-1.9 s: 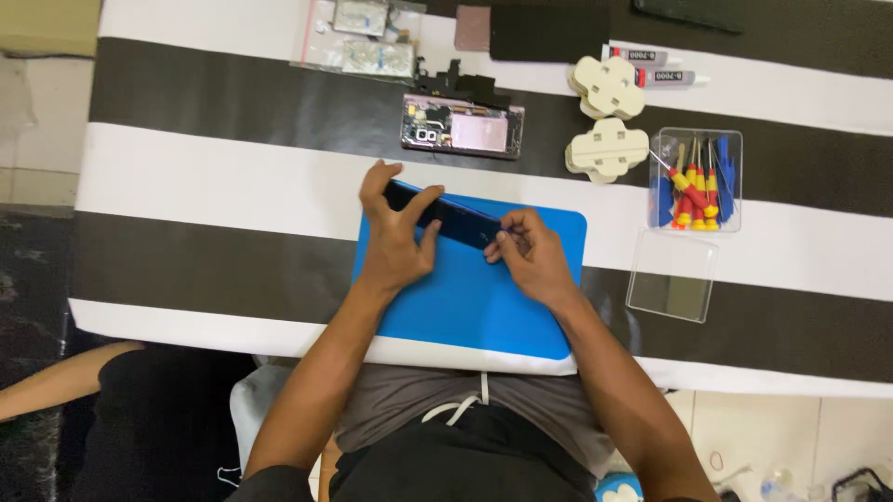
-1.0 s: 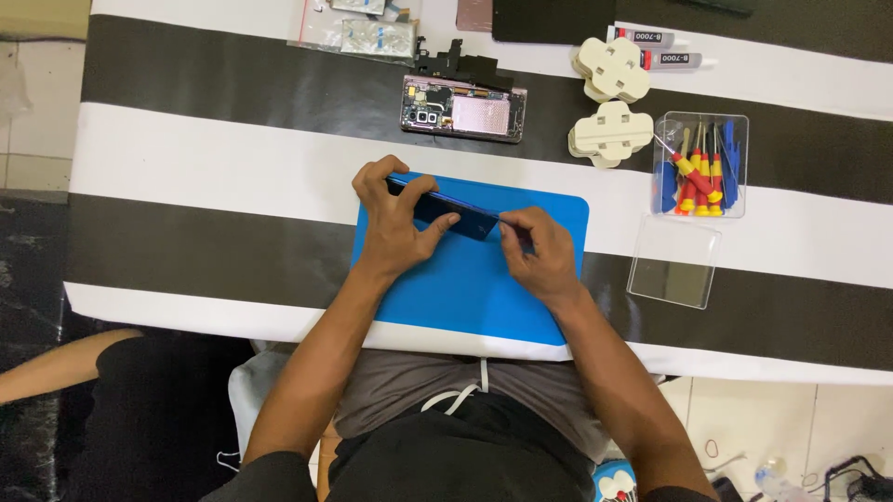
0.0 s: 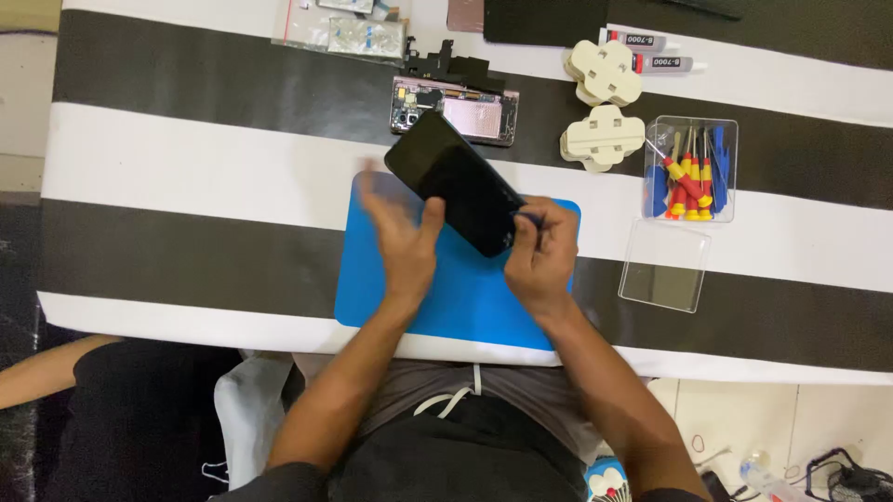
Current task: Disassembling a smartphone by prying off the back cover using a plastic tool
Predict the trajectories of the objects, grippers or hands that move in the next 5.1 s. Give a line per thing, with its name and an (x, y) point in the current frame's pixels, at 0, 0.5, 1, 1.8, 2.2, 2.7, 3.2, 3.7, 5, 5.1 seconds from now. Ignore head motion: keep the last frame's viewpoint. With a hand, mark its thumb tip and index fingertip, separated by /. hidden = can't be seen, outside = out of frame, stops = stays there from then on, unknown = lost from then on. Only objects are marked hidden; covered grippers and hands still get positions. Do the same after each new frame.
blue smartphone: (455, 183) (423, 190) (421, 198) (424, 199) (425, 198) (428, 201) (427, 203) (427, 196) (399, 183) (400, 189)
blue triangular opening pick: (527, 216) (493, 206) (471, 190) (474, 193) (473, 196) (477, 198) (476, 208) (484, 218) stops
left hand: (448, 196)/(379, 152) (420, 184)/(421, 180) (430, 196)/(419, 195) (434, 203)/(420, 195) (435, 204)/(421, 199) (436, 208)/(423, 198) (435, 213)/(422, 211) (432, 198)/(423, 203) (387, 176)/(383, 167) (387, 177)/(387, 169)
right hand: (521, 212)/(523, 211) (496, 206)/(492, 201) (478, 191)/(475, 198) (482, 195)/(478, 201) (475, 196)/(472, 202) (483, 198)/(479, 202) (474, 208)/(474, 216) (486, 218)/(486, 231) stops

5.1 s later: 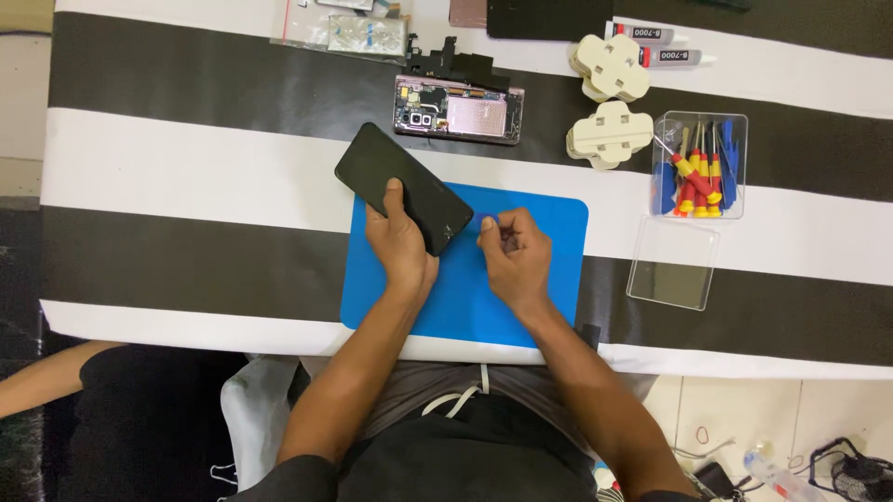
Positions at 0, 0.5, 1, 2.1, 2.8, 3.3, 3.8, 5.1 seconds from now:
blue smartphone: (405, 188) (408, 190) (403, 186) (401, 190) (412, 179) (440, 190) (449, 211) (415, 171)
blue triangular opening pick: (487, 219) (485, 221) (496, 222) (486, 218) (506, 208) (502, 222) hidden (523, 233)
left hand: (391, 177)/(390, 168) (392, 178)/(398, 173) (390, 175)/(396, 172) (389, 190)/(384, 178) (399, 169)/(398, 159) (441, 189)/(431, 176) (447, 215)/(435, 205) (426, 165)/(389, 124)
right hand: (490, 216)/(487, 233) (492, 218)/(486, 238) (498, 219)/(493, 237) (493, 220)/(484, 232) (507, 211)/(501, 214) (505, 226)/(506, 216) (506, 234)/(508, 204) (706, 144)/(701, 132)

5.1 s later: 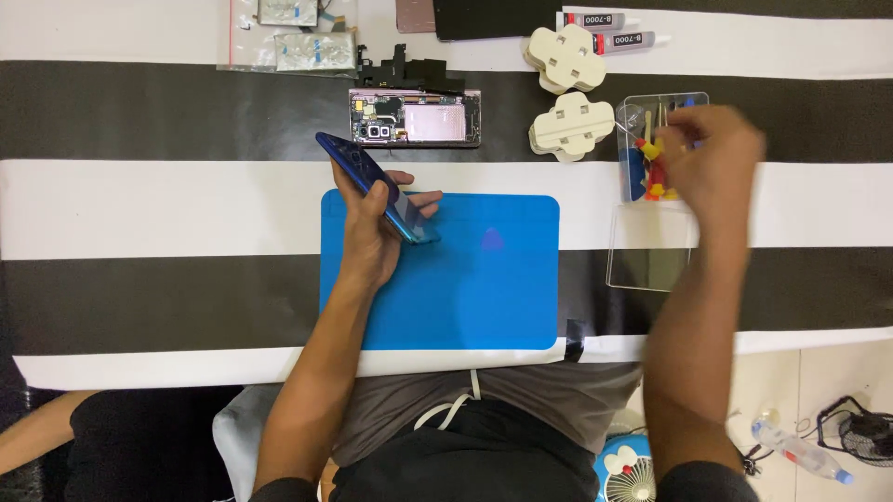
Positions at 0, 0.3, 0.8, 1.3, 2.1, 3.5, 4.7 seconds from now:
short blue plastic pry tool: hidden hidden hidden hidden hidden (679, 133) (439, 238)
metal tweezers: hidden hidden hidden (692, 143) hidden hidden (662, 139)
left hand: (383, 182)/(345, 144) (385, 183)/(360, 148) (380, 184)/(364, 149) (377, 183)/(369, 154) (378, 183)/(368, 153) (380, 185)/(320, 145) (390, 194)/(304, 144)
right hand: (665, 129)/(659, 118) (704, 145)/(704, 134) (701, 158)/(697, 162) (715, 147)/(702, 145) (686, 149)/(701, 122) (685, 140)/(676, 128) (443, 240)/(429, 243)

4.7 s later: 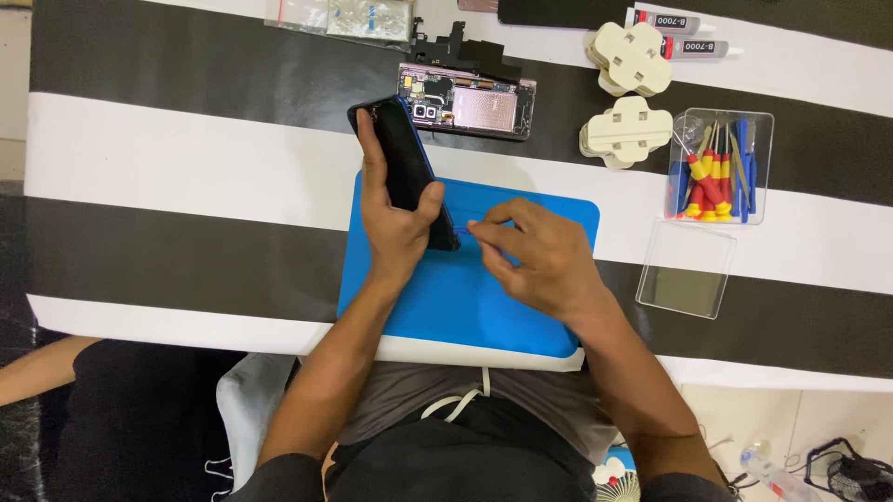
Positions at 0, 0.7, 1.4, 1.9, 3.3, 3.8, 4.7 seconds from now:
blue smartphone: (406, 173) (432, 184) (450, 190) (451, 192) (447, 194) (455, 198) (397, 170)
short blue plastic pry tool: (481, 231) (504, 232) (523, 196) (514, 206) (564, 166) (542, 185) (490, 233)
left hand: (437, 180)/(355, 115) (467, 211)/(379, 118) (485, 228)/(401, 124) (483, 230)/(404, 125) (478, 232)/(399, 131) (480, 244)/(408, 138) (431, 190)/(343, 130)
right hand: (484, 234)/(470, 236) (493, 219)/(487, 216) (509, 191)/(511, 189) (502, 196)/(507, 194) (555, 168)/(542, 166) (529, 181)/(535, 177) (471, 228)/(476, 227)

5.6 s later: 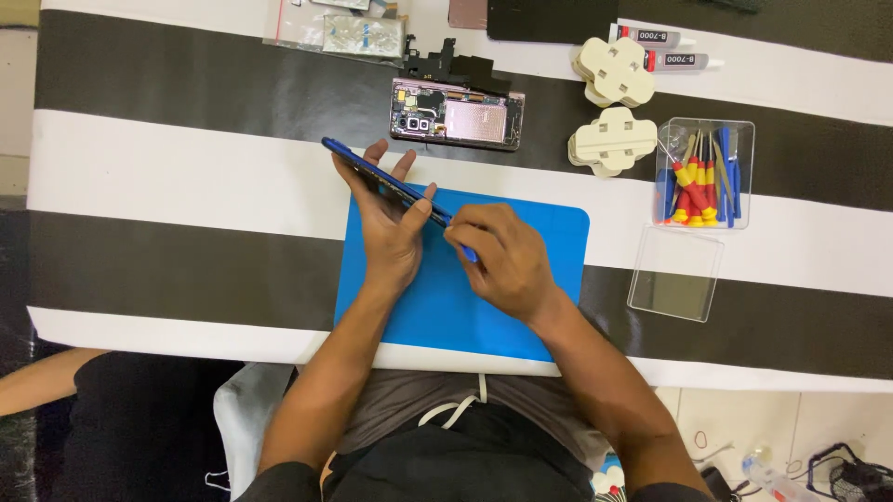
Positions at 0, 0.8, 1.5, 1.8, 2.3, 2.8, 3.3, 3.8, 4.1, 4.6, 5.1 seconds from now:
blue smartphone: (389, 184) (397, 188) (388, 184) (393, 186) (395, 184) (396, 184) (425, 193) (440, 199) (443, 202) (436, 199) (428, 195)
short blue plastic pry tool: (462, 244) (474, 227) (588, 206) (543, 245) (496, 224) stops
long blue plastic spudger: hidden hidden hidden hidden (735, 181) (736, 182) (701, 185) (516, 182) (507, 189) (511, 200) (483, 214)
left hand: (435, 197)/(335, 149) (441, 204)/(347, 150) (427, 199)/(344, 140) (432, 203)/(355, 138) (425, 200)/(366, 140) (425, 200)/(365, 139) (455, 219)/(387, 143) (469, 243)/(403, 141) (471, 243)/(411, 140) (460, 233)/(399, 140) (457, 229)/(392, 141)
right hand: (450, 232)/(448, 233) (458, 227)/(460, 226) (582, 209)/(582, 199) (546, 246)/(544, 230) (750, 179)/(741, 156) (738, 189)/(747, 163) (713, 171)/(724, 166) (531, 178)/(542, 166) (521, 189)/(533, 175) (514, 207)/(532, 201) (490, 215)/(495, 210)

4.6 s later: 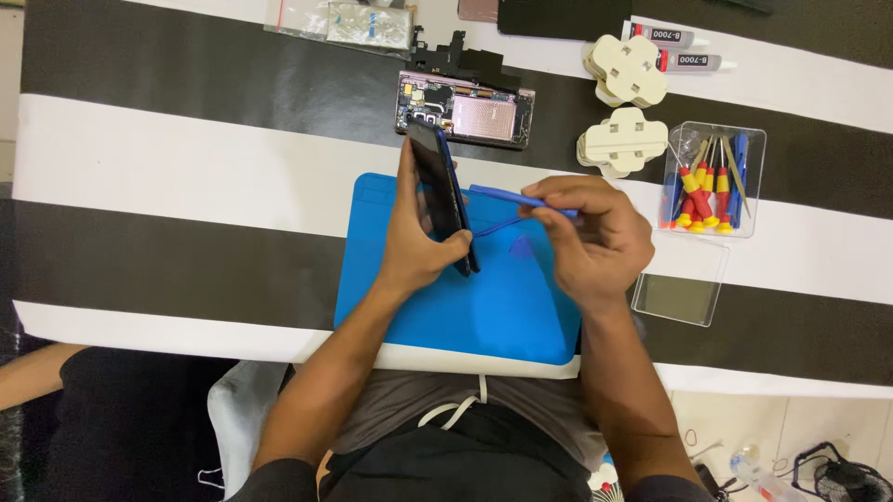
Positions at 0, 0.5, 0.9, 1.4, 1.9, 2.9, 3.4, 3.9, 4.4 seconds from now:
blue smartphone: (444, 197) (435, 192) (429, 189) (437, 194) (453, 202) (460, 210) (462, 213) (463, 217) (434, 202)
long blue plastic spudger: (523, 201) (495, 215) (478, 219) (491, 220) (502, 216) (538, 189) (532, 196) (528, 197) (532, 179)
left hand: (467, 232)/(406, 135) (464, 229)/(400, 136) (461, 222)/(386, 140) (468, 225)/(391, 137) (477, 237)/(412, 138) (478, 254)/(427, 148) (477, 256)/(432, 158) (468, 255)/(439, 156) (423, 239)/(467, 159)
right hand: (528, 209)/(546, 203) (502, 216)/(508, 211) (484, 229)/(488, 225) (467, 209)/(471, 200) (479, 198)/(485, 190) (507, 190)/(509, 181) (499, 196)/(507, 187) (499, 186)/(509, 184) (522, 181)/(530, 183)

